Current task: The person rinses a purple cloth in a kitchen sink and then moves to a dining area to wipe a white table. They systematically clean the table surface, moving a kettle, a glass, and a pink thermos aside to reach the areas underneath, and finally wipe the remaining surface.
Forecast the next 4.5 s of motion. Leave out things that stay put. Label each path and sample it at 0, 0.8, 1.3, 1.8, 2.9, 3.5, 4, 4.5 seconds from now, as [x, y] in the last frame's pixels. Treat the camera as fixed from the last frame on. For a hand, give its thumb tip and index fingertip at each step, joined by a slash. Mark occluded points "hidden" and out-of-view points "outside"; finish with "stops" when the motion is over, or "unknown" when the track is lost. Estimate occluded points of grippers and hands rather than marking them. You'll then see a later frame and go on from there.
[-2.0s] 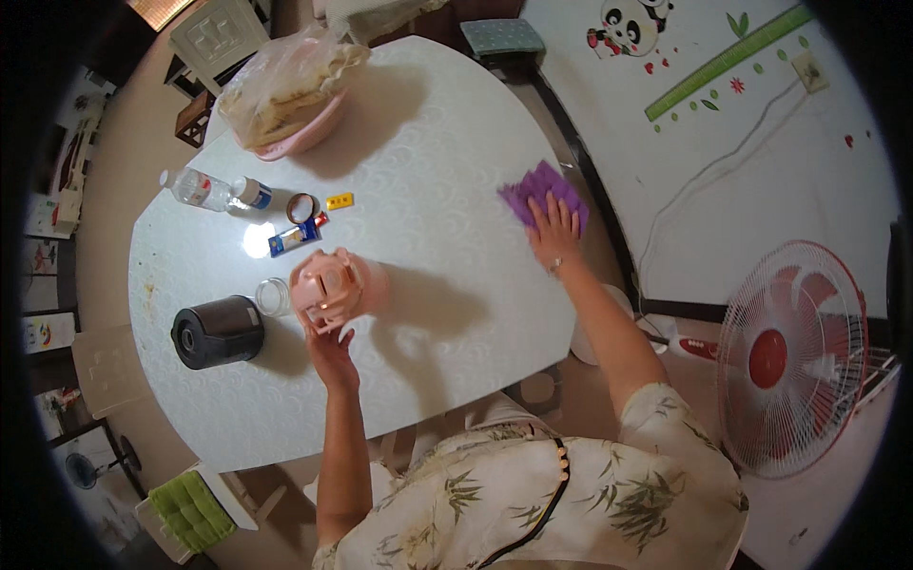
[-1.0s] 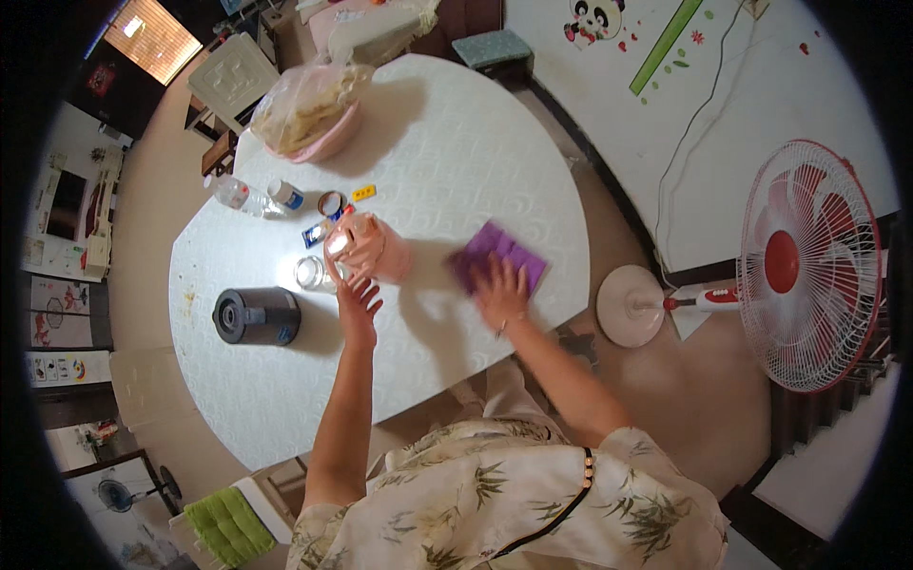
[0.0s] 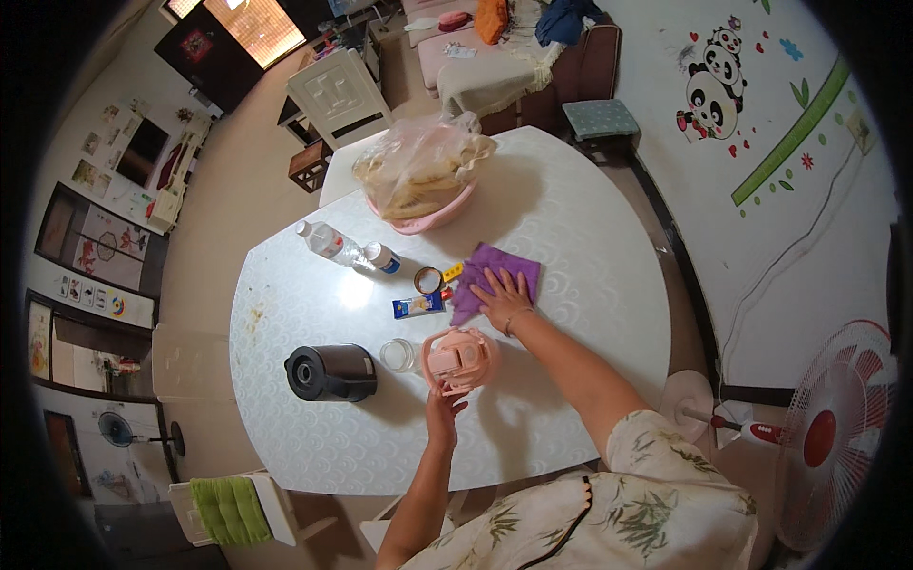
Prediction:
purple cloth: [495, 282] [563, 355] [556, 386] [465, 414] hidden [485, 307] [502, 304] [602, 393]
pink thermos: [461, 359] [461, 359] [461, 359] [461, 359] [560, 287] [599, 268] stops
left hand: [431, 384]/[445, 374] [433, 376]/[447, 363] [529, 414]/[527, 392] [488, 447]/[469, 423] unknown
right hand: [485, 308]/[477, 286] [543, 388]/[545, 359] [497, 328]/[494, 300] [503, 334]/[503, 299] [576, 282]/[594, 258] [607, 266]/[630, 224] [606, 272]/[621, 234] [623, 276]/[637, 237]

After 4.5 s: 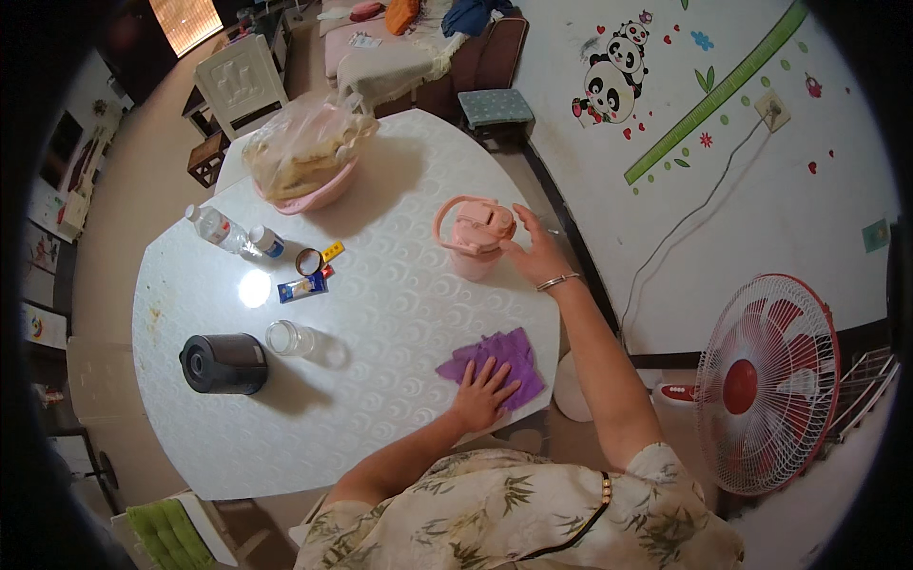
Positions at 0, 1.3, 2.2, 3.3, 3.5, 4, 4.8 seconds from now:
purple cloth: [496, 366] [420, 387] [355, 379] [331, 316] [362, 327] [381, 330] [280, 410]
clear glass: [290, 339] [290, 339] [290, 339] [424, 266] stops
left hand: [504, 408]/[519, 379] [445, 431]/[445, 400] [365, 416]/[352, 392] [362, 333]/[338, 304] [373, 346]/[356, 316] [398, 358]/[387, 326] [290, 430]/[264, 414]
right hand: [503, 244]/[517, 206] [553, 366]/[565, 346] [363, 387]/[361, 347] [420, 281]/[441, 241] [418, 283]/[436, 241] [442, 298]/[460, 259] [271, 382]/[266, 348]

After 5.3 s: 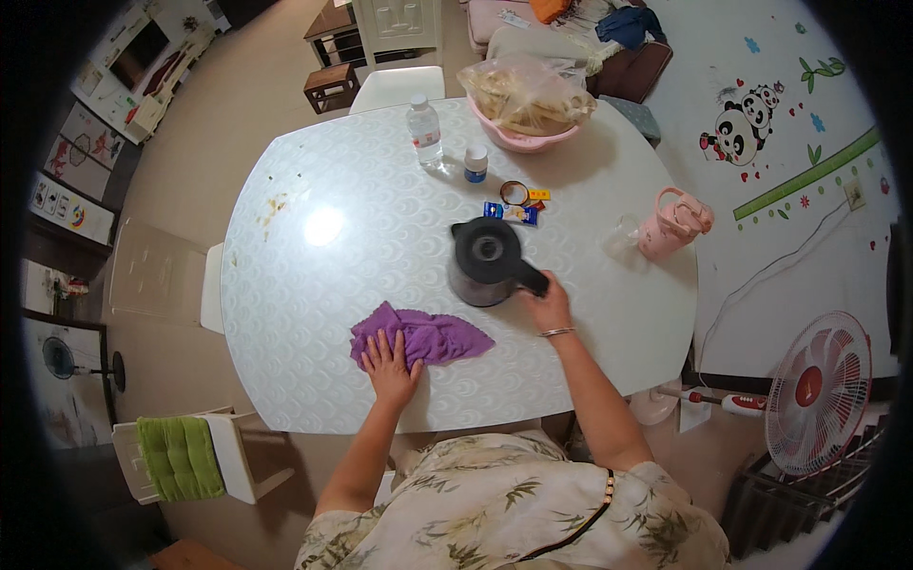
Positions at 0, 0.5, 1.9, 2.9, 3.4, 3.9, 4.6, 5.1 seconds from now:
purple cloth: [417, 336] [458, 292] [507, 369] [354, 329] [357, 275] [451, 386] [288, 354] [277, 349]
dark kettle: [488, 262] [574, 246] stops
left hand: [419, 362]/[398, 332] [480, 328]/[477, 293] [498, 406]/[486, 371] [288, 385]/[272, 367] [286, 385]/[267, 369] [289, 382]/[269, 366] [260, 397]/[263, 381] [248, 369]/[251, 355]
right hand: [519, 293]/[530, 278] [599, 295]/[617, 280] [530, 392]/[522, 367] [349, 352]/[343, 326] [335, 295]/[336, 270] [444, 416]/[437, 390] [284, 380]/[283, 353] [263, 360]/[265, 336]

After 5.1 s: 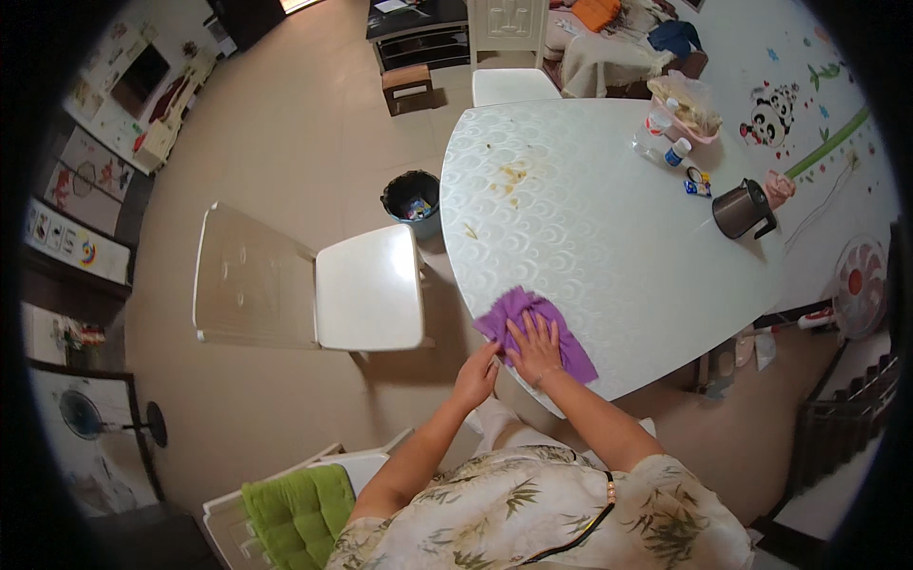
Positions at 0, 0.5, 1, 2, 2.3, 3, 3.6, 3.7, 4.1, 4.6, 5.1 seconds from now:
purple cloth: [534, 331] [535, 325] [517, 318] [521, 315] [519, 294] [511, 299] [486, 231] [497, 243] [523, 250] [536, 289] [534, 270]
left hand: [496, 366]/[499, 346] [486, 325]/[493, 306] [472, 335]/[487, 312] [469, 328]/[485, 310] [464, 316]/[480, 292] [458, 330]/[476, 291] [449, 258]/[468, 227] [449, 272]/[472, 241] [476, 298]/[489, 269] [460, 298]/[471, 275] [443, 242]/[449, 223]
right hand: [511, 351]/[512, 321] [506, 353]/[505, 321] [498, 346]/[510, 316] [490, 331]/[503, 301] [494, 312]/[504, 284] [487, 321]/[498, 293] [490, 254]/[493, 235] [500, 267]/[501, 249] [535, 261]/[537, 244] [524, 323]/[532, 290] [524, 303]/[534, 272]

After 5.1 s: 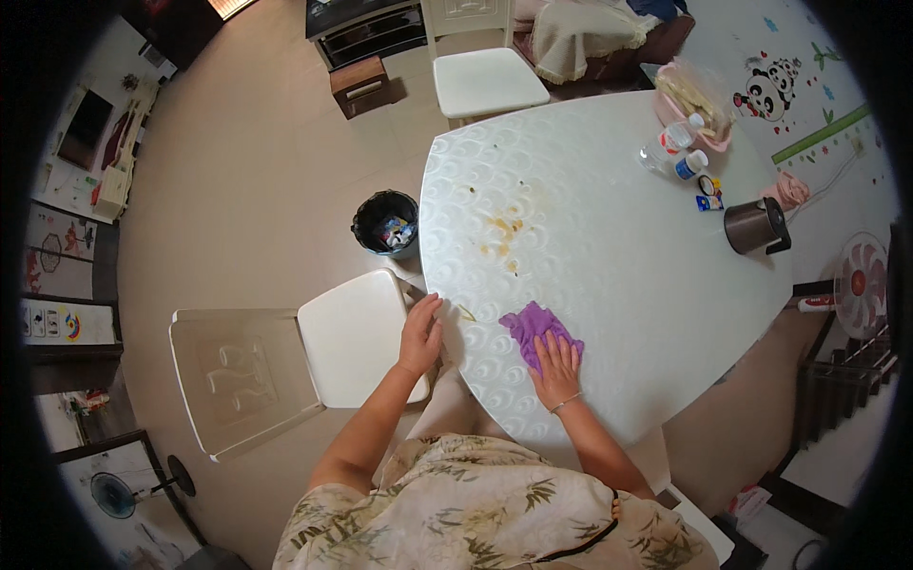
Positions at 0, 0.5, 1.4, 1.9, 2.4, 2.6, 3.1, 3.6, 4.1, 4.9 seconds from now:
purple cloth: [539, 333] [565, 292] [442, 154] [438, 156] [435, 155] [439, 156] [560, 142] [501, 149] [573, 173] [393, 211]
blue trash bin with black liner: [387, 224] [387, 224] [387, 224] [397, 232] [387, 225] [370, 203] [333, 203] [377, 222] [383, 226] [389, 237]
left hand: [436, 323]/[439, 301] [414, 261]/[412, 246] [400, 229]/[402, 229] [403, 260]/[407, 265] [391, 243]/[394, 247] [377, 231]/[378, 237] [327, 246]/[328, 246] [347, 259]/[347, 260] [355, 258]/[353, 256] [357, 265]/[356, 267]
right hand: [532, 370]/[540, 338] [573, 293]/[576, 276] [453, 161]/[436, 151] [451, 165]/[434, 153] [448, 167]/[432, 154] [451, 166]/[434, 156] [572, 144]/[576, 127] [498, 160]/[492, 146] [572, 174]/[572, 160] [412, 213]/[394, 201]

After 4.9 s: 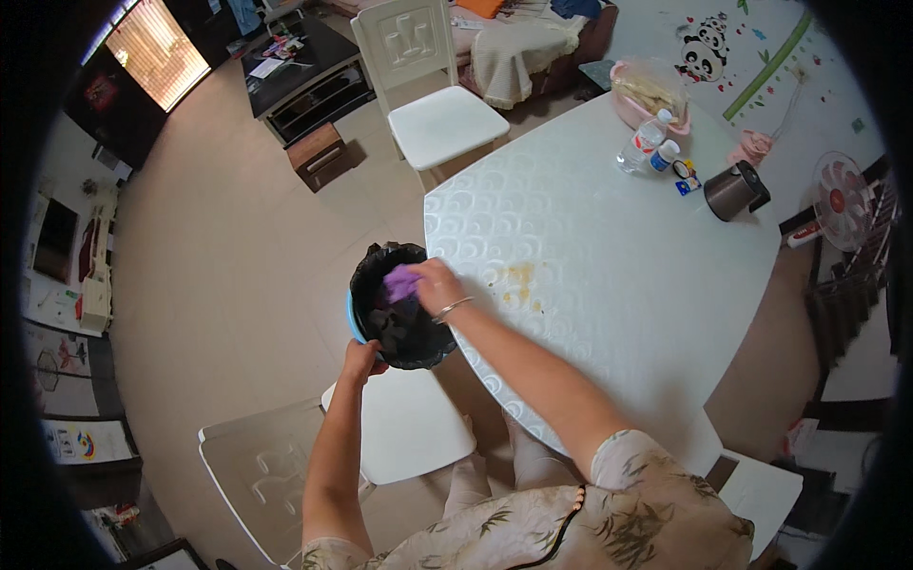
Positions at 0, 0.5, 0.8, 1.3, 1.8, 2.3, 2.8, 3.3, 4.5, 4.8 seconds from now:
purple cloth: [405, 282] [503, 262] [383, 301] [571, 338] [454, 317] [419, 295] [467, 294] [546, 279] [499, 220] [422, 125]
blue trash bin with black liner: [399, 306] [402, 319] [399, 320] [410, 335] [407, 336] [401, 330] [394, 322] [376, 294] [337, 231] [361, 194]
left hand: [377, 343]/[376, 344] [371, 354]/[370, 353] [372, 355]/[371, 355] [374, 367]/[374, 365] [371, 369]/[370, 368] [375, 365]/[374, 365] [372, 359]/[369, 364] [362, 334]/[361, 340] [315, 267]/[317, 271] [326, 224]/[327, 228]
right hand: [425, 280]/[404, 272] [502, 279]/[500, 267] [406, 302]/[397, 292] [559, 355]/[566, 337] [472, 312]/[473, 294] [426, 308]/[419, 295] [483, 276]/[470, 262] [563, 257]/[551, 244] [524, 205]/[509, 195] [445, 105]/[436, 95]

